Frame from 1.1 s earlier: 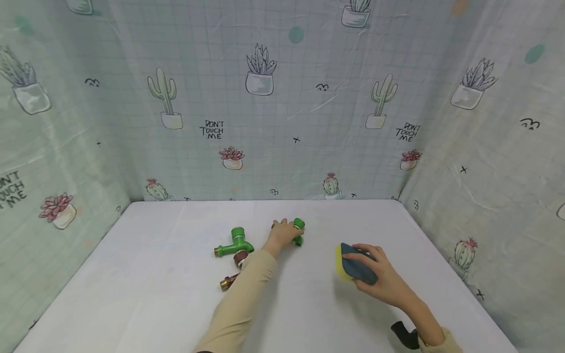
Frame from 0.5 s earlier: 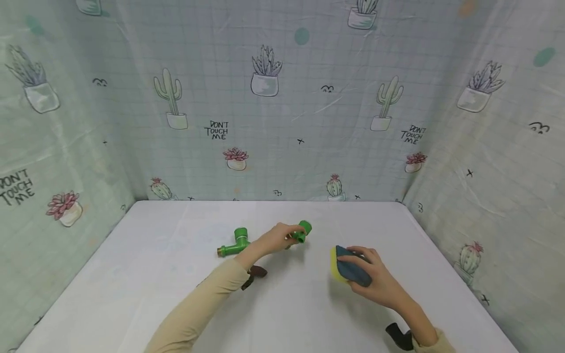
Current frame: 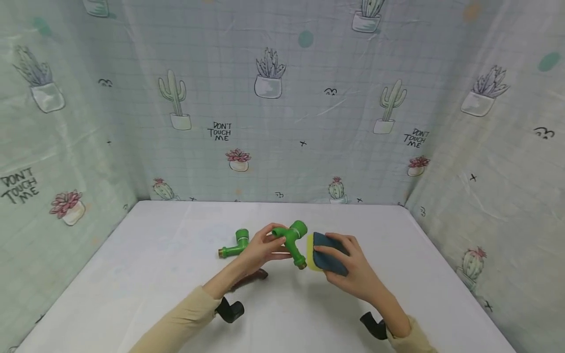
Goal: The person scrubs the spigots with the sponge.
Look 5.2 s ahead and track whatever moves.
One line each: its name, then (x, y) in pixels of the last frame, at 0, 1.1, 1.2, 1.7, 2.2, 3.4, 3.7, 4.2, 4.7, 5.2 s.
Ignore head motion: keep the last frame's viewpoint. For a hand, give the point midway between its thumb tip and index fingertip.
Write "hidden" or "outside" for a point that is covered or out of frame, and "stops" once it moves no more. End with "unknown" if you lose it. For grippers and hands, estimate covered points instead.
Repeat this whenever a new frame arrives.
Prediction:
green spigot: (291, 240) (282, 265) (282, 266) (280, 257) (286, 264) stops
yellow and blue sponge: (327, 254) (304, 264) (304, 264) (303, 267) (318, 251) (309, 260) (320, 254) (312, 261) (321, 256) (331, 250)
left hand: (286, 236) (277, 249) (277, 248) (274, 249) (270, 250) (271, 249) (271, 249) (270, 244) (273, 253) (275, 254)
right hand: (319, 262) (298, 275) (297, 276) (293, 275) (308, 259) (297, 272) (308, 270) (298, 276) (308, 269) (322, 260)

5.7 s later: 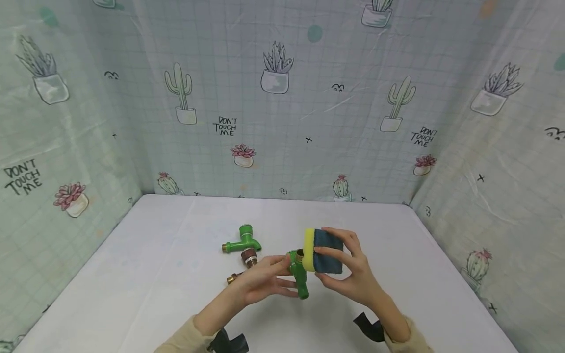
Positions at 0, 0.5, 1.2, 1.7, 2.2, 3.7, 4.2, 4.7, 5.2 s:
green spigot: (298, 273) (290, 254) (288, 257) (289, 258) (291, 268) (285, 258) (285, 261) (285, 252) (282, 247)
yellow and blue sponge: (323, 251) (317, 261) (313, 258) (317, 261) (318, 263) (310, 270) (314, 267) (320, 259) (324, 256)
left hand: (295, 258) (282, 246) (283, 246) (290, 255) (288, 266) (282, 251) (281, 253) (278, 246) (274, 239)
right hand: (313, 264) (305, 274) (298, 268) (303, 271) (303, 274) (298, 283) (302, 282) (304, 271) (308, 266)

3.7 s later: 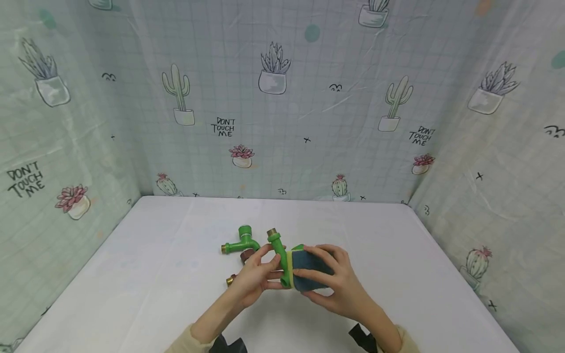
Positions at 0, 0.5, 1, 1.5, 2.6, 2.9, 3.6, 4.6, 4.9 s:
green spigot: (283, 258) (284, 261) (284, 252) (281, 247) (278, 243) (283, 252) (287, 265) (284, 269) (289, 272)
yellow and blue sponge: (309, 270) (313, 267) (318, 259) (323, 255) (316, 257) (320, 257) (323, 257) (334, 249) (323, 256)
left hand: (281, 251) (280, 253) (276, 246) (272, 239) (272, 244) (276, 256) (289, 259) (284, 263) (288, 265)
right hand: (297, 283) (301, 282) (303, 271) (307, 266) (303, 272) (307, 271) (308, 275) (319, 271) (313, 277)

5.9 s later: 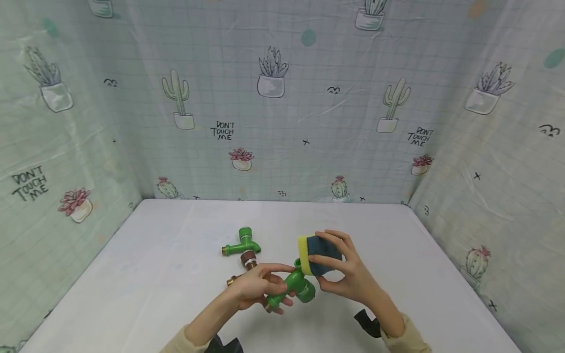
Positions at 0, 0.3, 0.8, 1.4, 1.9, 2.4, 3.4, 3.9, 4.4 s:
green spigot: (294, 283) (290, 277) (291, 281) (278, 273) (280, 277) (277, 269) (278, 265) (284, 269) (294, 291)
yellow and blue sponge: (320, 255) (326, 251) (311, 266) (320, 273) (320, 270) (318, 270) (329, 269) (323, 266) (316, 263)
left hand: (291, 280) (287, 273) (282, 258) (272, 266) (278, 267) (273, 257) (272, 257) (276, 259) (297, 290)
right hand: (311, 269) (316, 264) (301, 281) (309, 288) (309, 284) (307, 285) (321, 283) (318, 277) (308, 276)

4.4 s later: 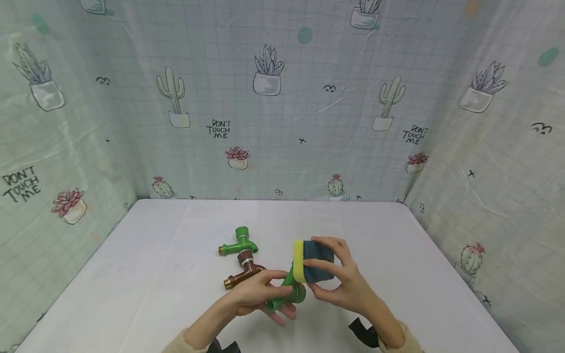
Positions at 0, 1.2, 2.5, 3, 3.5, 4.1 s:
green spigot: (291, 290) (289, 295) (279, 269) (278, 264) (284, 276) (276, 264)
yellow and blue sponge: (313, 261) (312, 265) (307, 268) (308, 274) (310, 259) (311, 276)
left hand: (295, 289) (289, 281) (276, 261) (274, 256) (283, 271) (268, 254)
right hand: (305, 274) (304, 280) (296, 282) (297, 292) (297, 268) (300, 293)

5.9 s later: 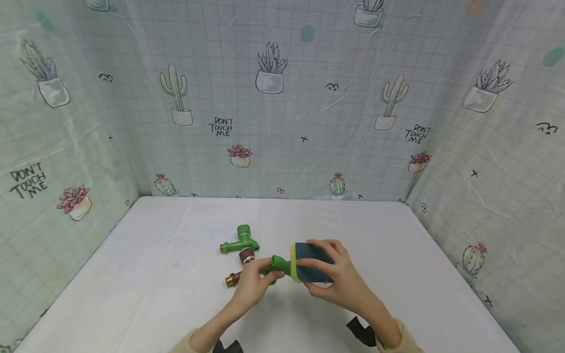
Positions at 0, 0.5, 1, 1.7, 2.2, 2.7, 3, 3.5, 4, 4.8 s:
green spigot: (282, 265) (281, 267) (280, 267) (280, 270) (283, 272) (286, 286) (287, 281) (288, 285) (287, 280) (284, 254)
yellow and blue sponge: (312, 263) (313, 270) (321, 254) (327, 257) (315, 257) (314, 263) (321, 259) (319, 265) (322, 259) (342, 258)
left hand: (284, 272) (280, 261) (279, 260) (280, 264) (281, 264) (289, 275) (287, 273) (289, 277) (287, 272) (273, 242)
right hand: (299, 275) (302, 290) (308, 271) (317, 273) (305, 271) (305, 277) (311, 274) (312, 279) (314, 274) (334, 269)

